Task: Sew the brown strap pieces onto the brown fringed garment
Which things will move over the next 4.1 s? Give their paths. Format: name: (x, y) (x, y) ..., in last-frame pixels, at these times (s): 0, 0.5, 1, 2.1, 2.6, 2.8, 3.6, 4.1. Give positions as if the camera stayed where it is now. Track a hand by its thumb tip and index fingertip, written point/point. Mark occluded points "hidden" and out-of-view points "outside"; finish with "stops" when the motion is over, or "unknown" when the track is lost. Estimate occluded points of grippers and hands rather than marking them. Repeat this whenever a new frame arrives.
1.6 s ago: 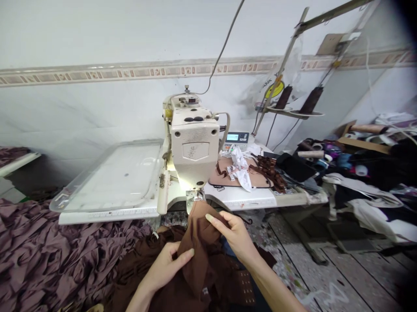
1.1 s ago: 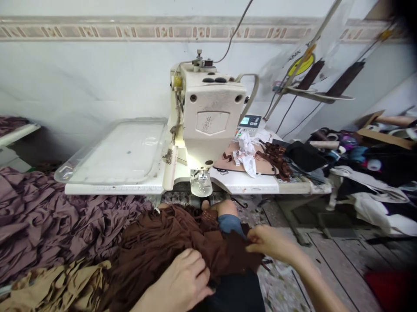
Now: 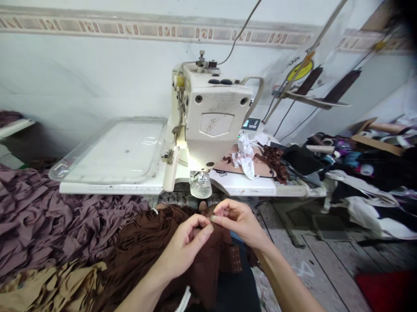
brown fringed garment: (207, 264) (206, 251) (213, 248) hidden hidden hidden (210, 251) (204, 251)
brown strap piece: hidden hidden hidden (271, 158) (267, 172) (247, 246) (211, 227) (210, 217)
left hand: (213, 229)/(212, 234) (198, 209)/(209, 200) (208, 204)/(211, 186) unknown
right hand: (212, 217)/(214, 217) (210, 190)/(211, 194) (216, 179)/(210, 186) (273, 162)/(272, 162) (267, 174)/(264, 179) (253, 251)/(246, 258) (212, 236)/(218, 235) (207, 245)/(213, 249)

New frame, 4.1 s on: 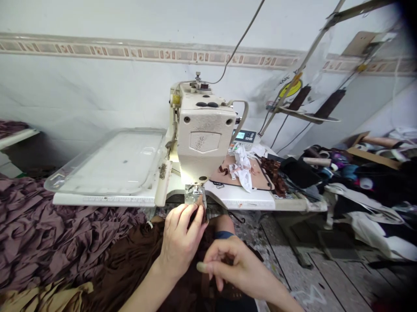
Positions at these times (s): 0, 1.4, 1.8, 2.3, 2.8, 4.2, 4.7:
brown fringed garment: (195, 273) (201, 272) (201, 271) (194, 266) (197, 278) (203, 271) (186, 270)
brown strap piece: (203, 234) (203, 214) (201, 211) (198, 208) (199, 221) (202, 197) (208, 215)
left hand: (199, 220)/(203, 208) (196, 215)/(202, 202) (195, 213)/(200, 200) (187, 218)/(184, 211) (197, 232)/(194, 227) (202, 218)/(202, 200) (165, 243)/(168, 245)
right hand: (198, 266)/(205, 270) (208, 208)/(205, 219) (207, 211)/(206, 224) (208, 214)/(208, 226) (209, 221)/(212, 206) (200, 178)/(199, 177) (204, 225)/(205, 225)

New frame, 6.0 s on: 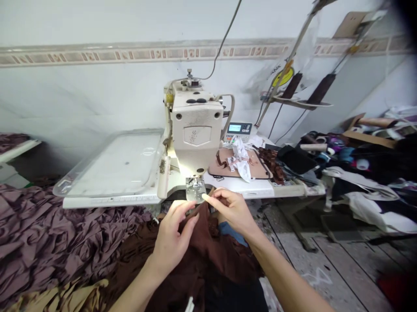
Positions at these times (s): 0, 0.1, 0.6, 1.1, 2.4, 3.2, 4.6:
brown fringed garment: (199, 258) (202, 254) (207, 252) (209, 233) (193, 241) (202, 261) (207, 256)
brown strap piece: (221, 161) (221, 161) (221, 161) (223, 160) (221, 251) (204, 224) (202, 205)
left hand: (195, 217)/(201, 207) (193, 215)/(205, 202) (202, 211)/(205, 194) (188, 217)/(197, 206) (221, 258)/(226, 259) (200, 211)/(202, 199) (193, 206)/(202, 193)
right hand: (205, 198)/(210, 206) (202, 193)/(207, 200) (209, 190)/(205, 202) (225, 169)/(222, 164) (226, 253)/(225, 248) (203, 252)/(210, 257) (207, 199)/(206, 204)

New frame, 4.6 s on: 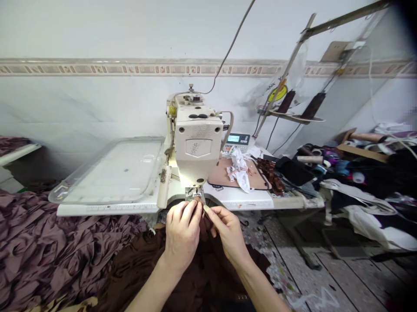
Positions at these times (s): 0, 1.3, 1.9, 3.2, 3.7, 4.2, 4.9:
brown fringed garment: (205, 270) (202, 270) (203, 268) (188, 262) (188, 269) (205, 283) (202, 274)
brown strap piece: (203, 215) (201, 222) (200, 208) (212, 208) (212, 245) hidden hidden
left hand: (193, 216)/(202, 203) (200, 232)/(195, 233) (196, 221)/(199, 223) (163, 233)/(164, 234) (162, 224)/(166, 219) (206, 263)/(202, 268) (195, 231)/(197, 228)
right hand: (207, 209)/(205, 214) (208, 217)/(209, 209) (201, 196)/(204, 199) (210, 223)/(213, 226) (222, 280)/(228, 273) (202, 238)/(203, 248) (205, 209)/(208, 218)

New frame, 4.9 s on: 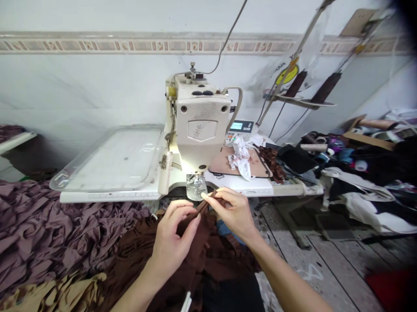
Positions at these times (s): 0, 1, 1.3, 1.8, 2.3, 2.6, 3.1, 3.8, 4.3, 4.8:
brown fringed garment: (203, 256) (207, 249) (206, 250) (207, 251) (195, 252) (196, 248) (259, 230) hidden hidden hidden
brown fringed garment: hidden hidden hidden hidden hidden hidden (192, 254) (200, 257) (205, 252) (192, 269)
left hand: (196, 217)/(198, 214) (205, 211)/(209, 198) (205, 209)/(207, 195) (206, 203)/(205, 189) (195, 210)/(201, 193) (178, 216)/(184, 212) (192, 256)/(197, 241) (194, 240)/(192, 243) (200, 239)/(200, 235) (190, 245)/(193, 248)
right hand: (206, 195)/(209, 205) (213, 195)/(203, 188) (211, 196)/(207, 202) (211, 193)/(210, 203) (196, 245)/(193, 230) (212, 251)/(218, 257) (280, 228)/(285, 229) (231, 249)/(224, 245) (237, 242)/(242, 242) (200, 266)/(196, 252)

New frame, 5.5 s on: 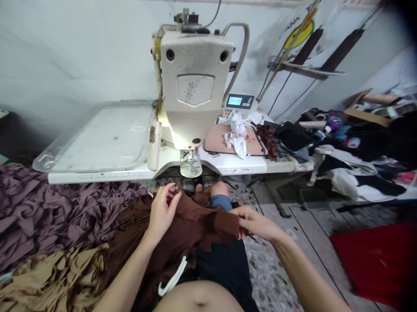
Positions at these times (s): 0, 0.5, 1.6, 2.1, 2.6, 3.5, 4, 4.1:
brown fringed garment: (189, 224) (193, 231) (193, 219) (197, 223) (195, 224) (198, 222) (204, 223) (204, 222)
left hand: (178, 193)/(175, 186) (207, 226)/(202, 220) (200, 188)/(204, 175) (197, 185)/(201, 173) (196, 185)/(200, 173) (201, 188)/(205, 176) (209, 189)/(202, 173) (208, 188)/(201, 171)
right hand: (225, 220)/(232, 230) (201, 217)/(200, 212) (194, 160)/(194, 164) (194, 161)/(195, 165) (199, 169)/(191, 170) (204, 184)/(196, 184) (212, 177)/(213, 184) (211, 173)/(213, 180)

